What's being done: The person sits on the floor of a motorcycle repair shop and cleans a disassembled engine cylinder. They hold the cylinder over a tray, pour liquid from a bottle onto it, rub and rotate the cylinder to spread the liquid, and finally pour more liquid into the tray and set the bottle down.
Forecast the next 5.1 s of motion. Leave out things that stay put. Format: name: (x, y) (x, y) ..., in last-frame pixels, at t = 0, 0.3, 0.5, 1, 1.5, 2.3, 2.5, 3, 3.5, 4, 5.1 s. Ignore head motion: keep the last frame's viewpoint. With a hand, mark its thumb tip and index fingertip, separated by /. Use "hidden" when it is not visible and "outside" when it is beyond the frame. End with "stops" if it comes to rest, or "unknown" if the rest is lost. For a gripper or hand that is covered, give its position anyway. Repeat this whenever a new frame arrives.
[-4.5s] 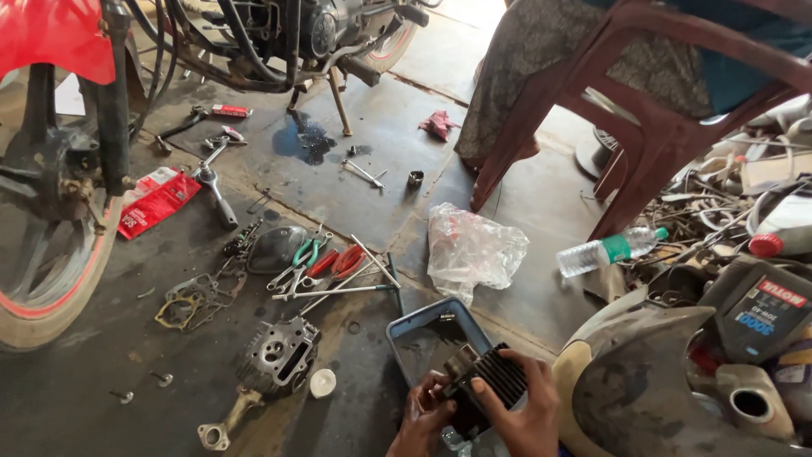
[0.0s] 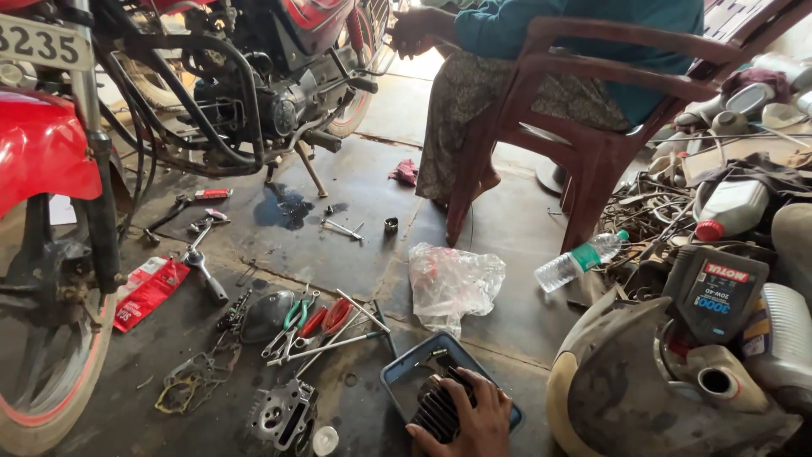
black finned engine cylinder: (445, 409) (448, 400) (452, 398) (428, 402) (425, 396) (493, 370) (499, 366) (499, 371) (487, 369) (482, 377) (481, 382)
yellowish squeeze bottle with dark nozzle: hidden hidden hidden hidden outside (564, 420) (529, 407) (483, 399) (476, 393) (471, 399) (497, 397)
right hand: (414, 430)/(442, 380) (427, 416)/(455, 370) (432, 409)/(461, 371) (423, 436)/(437, 371) outside outside/(562, 387) (554, 433)/(521, 367) (509, 421)/(477, 368) (496, 413)/(474, 371) (495, 427)/(464, 377) (521, 426)/(495, 376)

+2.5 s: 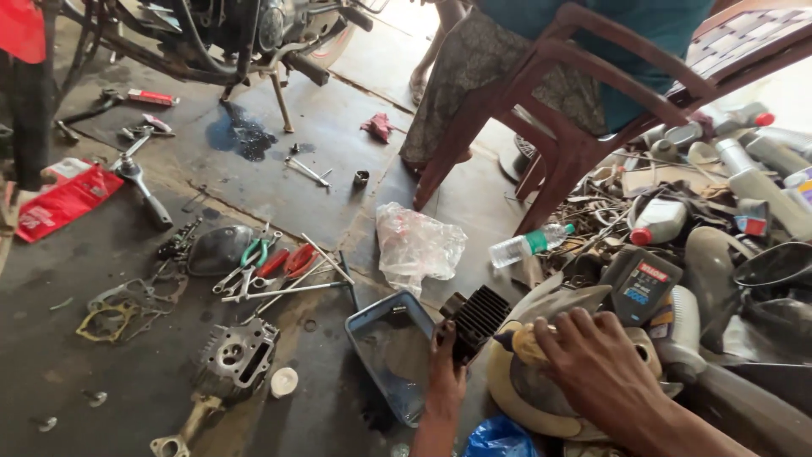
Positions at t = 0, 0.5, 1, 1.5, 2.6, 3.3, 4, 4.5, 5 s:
black finned engine cylinder: (476, 321) (481, 324) (480, 320) (473, 326) (462, 332) (457, 337) (458, 336) (458, 340) (450, 338)
yellowish squeeze bottle with dark nozzle: (539, 347) (509, 337) (504, 331) (500, 336) (506, 339) (499, 338) (496, 342) (505, 339) (491, 351)
left hand: (447, 325)/(452, 317) (459, 333)/(459, 316) (467, 338)/(470, 318) (470, 354)/(443, 319) (421, 322)/(460, 317) (414, 331)/(448, 322) (415, 328)/(454, 321) (413, 335)/(457, 329) (402, 340)/(436, 325)
right hand: (557, 367)/(537, 315) (531, 354)/(506, 311) (522, 347)/(503, 314) (520, 358)/(494, 318) (525, 362)/(507, 322) (512, 358)/(499, 318) (511, 362)/(491, 321) (519, 358)/(507, 323) (494, 367)/(486, 332)

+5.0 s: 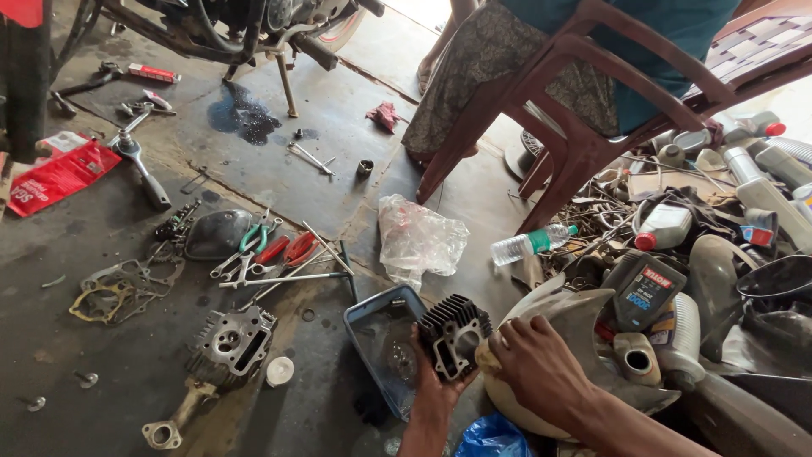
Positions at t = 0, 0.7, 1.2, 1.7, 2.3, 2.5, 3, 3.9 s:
black finned engine cylinder: (454, 336) (454, 342) (459, 350) (457, 373) (459, 352) (453, 349) (444, 342) (443, 342)
yellowish squeeze bottle with dark nozzle: (500, 354) (511, 331) (530, 309) (505, 308) (483, 317) (473, 320) (477, 334) (497, 339)
left hand: (406, 336)/(440, 323) (410, 335)/(446, 326) (417, 351)/(444, 343) (423, 358)/(445, 343) (436, 374)/(424, 339) (430, 335)/(440, 328) (411, 331)/(432, 332) (395, 336)/(435, 326)
right hand: (503, 371)/(495, 334) (522, 348)/(511, 314) (542, 339)/(523, 287) (531, 318)/(499, 288) (503, 321)/(477, 297) (495, 329)/(465, 307) (495, 352)/(477, 325) (510, 367)/(497, 334)

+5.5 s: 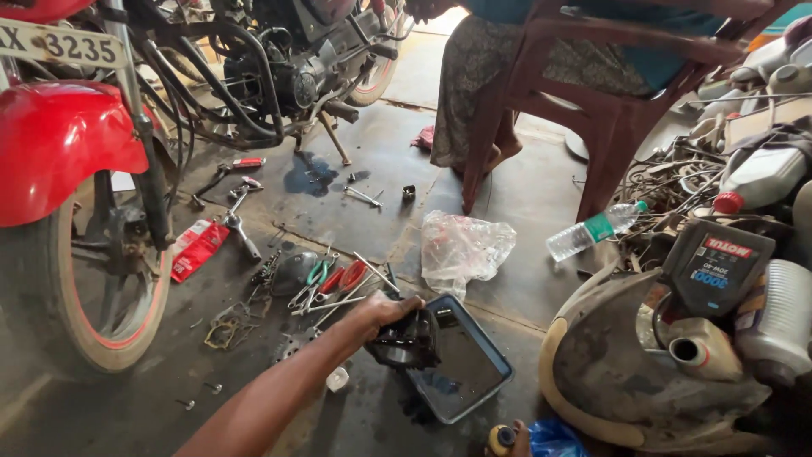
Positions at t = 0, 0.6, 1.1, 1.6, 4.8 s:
black finned engine cylinder: (406, 338) (403, 353) (408, 350) (420, 343) outside
left hand: (422, 299)/(410, 315) (434, 323)/(401, 317) (459, 347)/(432, 319) (450, 366)/(443, 325) outside
right hand: (481, 442)/(517, 416) (441, 357)/(408, 368) (430, 367)/(399, 358) (426, 373)/(406, 358) unknown

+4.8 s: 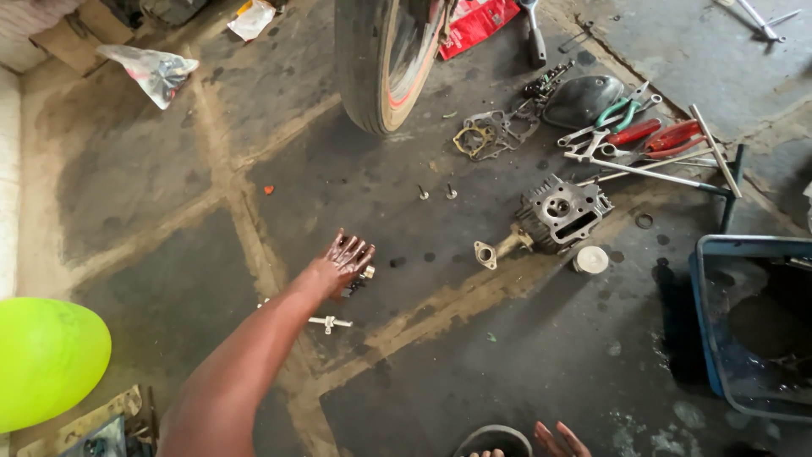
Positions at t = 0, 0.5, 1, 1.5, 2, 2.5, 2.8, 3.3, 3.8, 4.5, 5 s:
small silver piston: (590, 260) (590, 260) (590, 260) (632, 275) (674, 289) (807, 332) outside outside outside outside outside
left hand: (335, 301)/(372, 247) (335, 315)/(377, 247) (547, 295)/(582, 267) (583, 272)/(601, 263) (654, 300)/(660, 274) (808, 364)/outside outside outside outside outside outside/(801, 314)

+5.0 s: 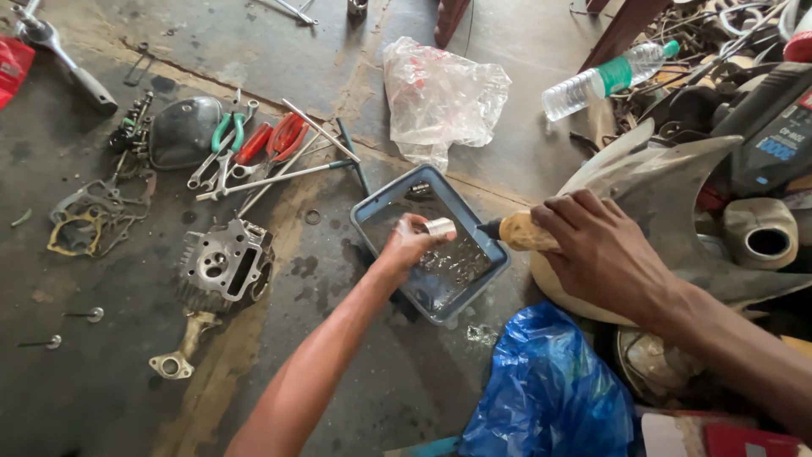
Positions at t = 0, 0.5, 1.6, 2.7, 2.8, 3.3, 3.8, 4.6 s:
yellowish squeeze bottle with dark nozzle: (533, 230) (505, 220) (506, 213) (495, 209) (497, 209) (501, 208) (492, 207) (610, 235)
small silver piston: (439, 230) (423, 229) (434, 226) (437, 224) (435, 221) (442, 222) (434, 218) (462, 189)
left hand: (448, 233)/(432, 223) (410, 202)/(428, 228) (444, 240)/(425, 208) (438, 223)/(421, 205) (442, 234)/(421, 196) (442, 226)/(425, 198) (423, 201)/(421, 222) (469, 210)/(447, 143)
right hand: (547, 253)/(537, 212) (537, 233)/(508, 197) (528, 233)/(506, 187) (529, 226)/(495, 194) (532, 223)/(496, 193) (537, 223)/(498, 195) (515, 227)/(487, 197) (621, 265)/(643, 208)

